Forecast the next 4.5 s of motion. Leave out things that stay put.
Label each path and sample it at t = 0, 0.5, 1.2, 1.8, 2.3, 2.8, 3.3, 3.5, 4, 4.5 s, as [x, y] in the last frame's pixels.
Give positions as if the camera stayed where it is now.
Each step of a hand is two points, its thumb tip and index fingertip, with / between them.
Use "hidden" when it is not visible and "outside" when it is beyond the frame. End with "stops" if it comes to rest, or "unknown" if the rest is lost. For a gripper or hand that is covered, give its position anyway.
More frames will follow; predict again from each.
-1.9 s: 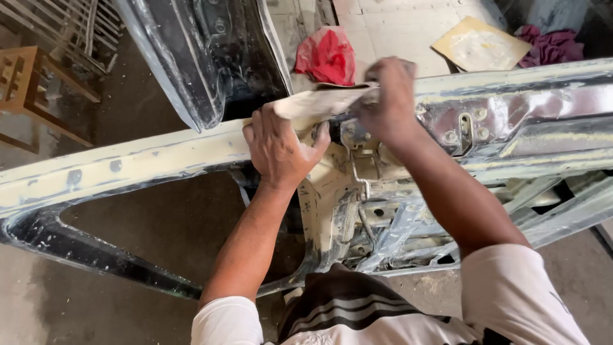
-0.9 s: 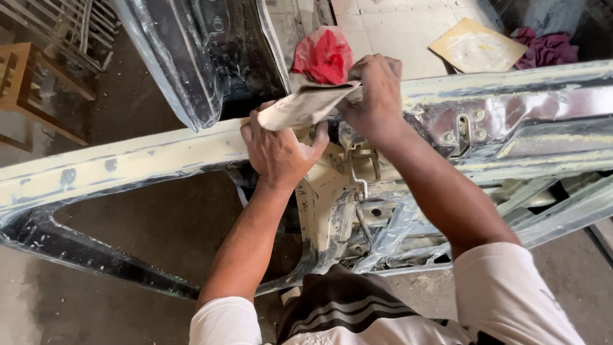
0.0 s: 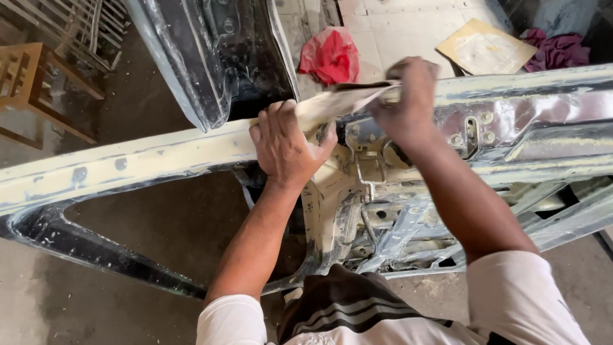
folded sheet of sandpaper: [351, 100] [323, 101] [318, 97] [354, 95] [329, 108] [347, 101] [319, 101] [344, 102] [319, 104] [345, 103]
right hand: [369, 95]/[389, 74] [329, 103]/[355, 76] [325, 107]/[354, 77] [364, 94]/[394, 75] [353, 95]/[367, 84] [364, 100]/[386, 84] [329, 104]/[359, 81] [352, 101]/[382, 85] [340, 101]/[363, 83] [364, 98]/[385, 81]

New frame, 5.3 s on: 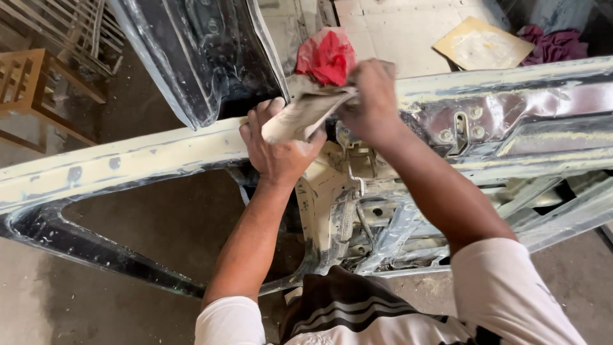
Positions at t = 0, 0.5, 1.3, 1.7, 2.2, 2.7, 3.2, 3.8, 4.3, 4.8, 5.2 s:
folded sheet of sandpaper: [311, 111] [328, 97] [339, 100] [324, 108] [320, 97] [441, 55] [272, 110] [258, 132] [275, 133] [284, 125] [289, 105]
left hand: [315, 126]/[282, 100] [318, 122]/[280, 100] [318, 119]/[280, 98] [318, 125]/[280, 100] [316, 122]/[279, 99] [304, 133]/[271, 103] [285, 99]/[280, 97] [267, 113]/[260, 107] [283, 122]/[279, 112] [291, 113]/[289, 104] [296, 101]/[289, 95]
right hand: [338, 95]/[349, 79] [341, 98]/[366, 77] [371, 92]/[382, 78] [358, 100]/[366, 80] [333, 98]/[358, 76] [412, 70]/[456, 39] [316, 118]/[326, 78] [331, 135]/[334, 113] [343, 134]/[349, 105] [337, 134]/[342, 104] [353, 92]/[384, 49]

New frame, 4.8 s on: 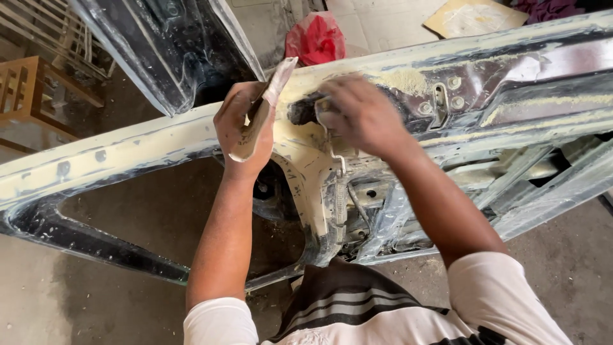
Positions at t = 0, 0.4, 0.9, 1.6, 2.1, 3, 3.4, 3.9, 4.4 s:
folded sheet of sandpaper: [265, 109] [268, 89] [246, 85] [278, 81] [265, 90] [278, 99] [282, 99] [299, 97] [301, 92]
left hand: [271, 97]/[267, 88] [274, 85]/[267, 79] [261, 83]/[250, 70] [273, 84]/[261, 72] [267, 94]/[253, 97] [277, 101]/[268, 99] [271, 101]/[268, 94] [273, 100]/[274, 94] [279, 97]/[278, 89]
right hand: [322, 117]/[324, 86] [333, 74]/[360, 28] [316, 70]/[333, 38] [336, 70]/[359, 55] [335, 69]/[358, 55] [290, 93]/[307, 71] [297, 91]/[301, 65] [300, 102]/[298, 69] [303, 108]/[299, 64]

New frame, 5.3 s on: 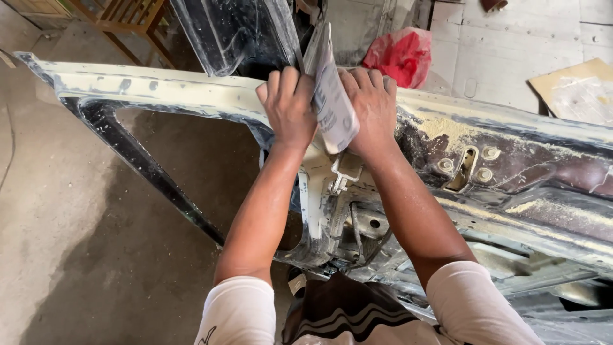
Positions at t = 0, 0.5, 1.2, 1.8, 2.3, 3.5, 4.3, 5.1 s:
folded sheet of sandpaper: [331, 94] [322, 106] [328, 96] [334, 96] [332, 93] [265, 107] [326, 100] [305, 110]
left hand: [304, 90]/[310, 85] [297, 100]/[301, 93] [304, 93]/[305, 85] [307, 91]/[308, 87] [307, 87]/[307, 84] [286, 98]/[273, 96] [306, 91]/[307, 90] [304, 97]/[292, 101]
right hand: [327, 106]/[339, 69] [341, 92]/[342, 67] [328, 109]/[337, 67] [327, 110]/[338, 73] [329, 113]/[340, 74] [325, 100]/[337, 66] [364, 120]/[394, 75] [361, 121]/[391, 74]

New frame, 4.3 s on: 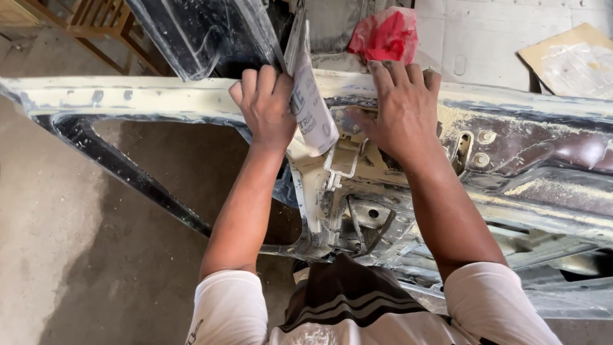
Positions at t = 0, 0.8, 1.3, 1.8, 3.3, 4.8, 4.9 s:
folded sheet of sandpaper: [309, 96] [288, 107] [285, 112] [297, 102] [301, 111] [317, 127] [322, 140]
left hand: [288, 88]/[288, 86] [287, 94]/[274, 99] [289, 105]/[277, 97] [287, 95]/[282, 91] [289, 92]/[283, 88] [312, 149]/[300, 143] [312, 148]/[301, 143]
right hand: [351, 114]/[379, 63] [348, 115]/[375, 63] [305, 114]/[322, 59] [305, 113]/[315, 58] [312, 109]/[322, 60] [329, 150]/[325, 128] [330, 144]/[325, 130]

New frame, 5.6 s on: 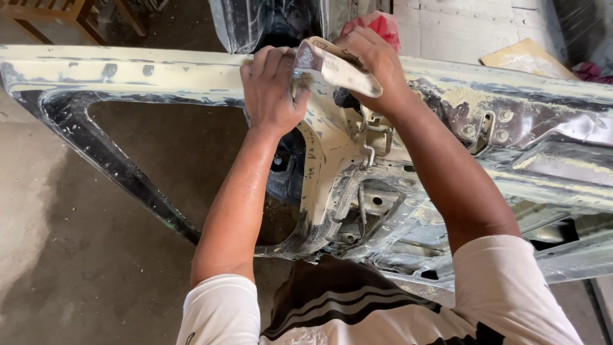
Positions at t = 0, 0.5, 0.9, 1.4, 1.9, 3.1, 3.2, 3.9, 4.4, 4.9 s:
folded sheet of sandpaper: [337, 69] [327, 64] [341, 71] [311, 65] [345, 76] [346, 75] [341, 78] [341, 76] [342, 84] [350, 81]
left hand: [306, 82]/[296, 62] [299, 66]/[277, 36] [293, 70]/[258, 26] [300, 78]/[263, 24] [295, 65]/[259, 23] [298, 70]/[258, 25] [298, 71]/[260, 26] [302, 74]/[261, 26] [306, 76]/[261, 28] [300, 70]/[255, 27]
right hand: [334, 70]/[339, 54] [317, 72]/[338, 61] [328, 64]/[345, 57] [318, 69]/[323, 56] [327, 66]/[350, 57] [332, 73]/[358, 58] [330, 68]/[348, 52] [335, 67]/[350, 57] [334, 69]/[346, 55] [332, 78]/[356, 61]

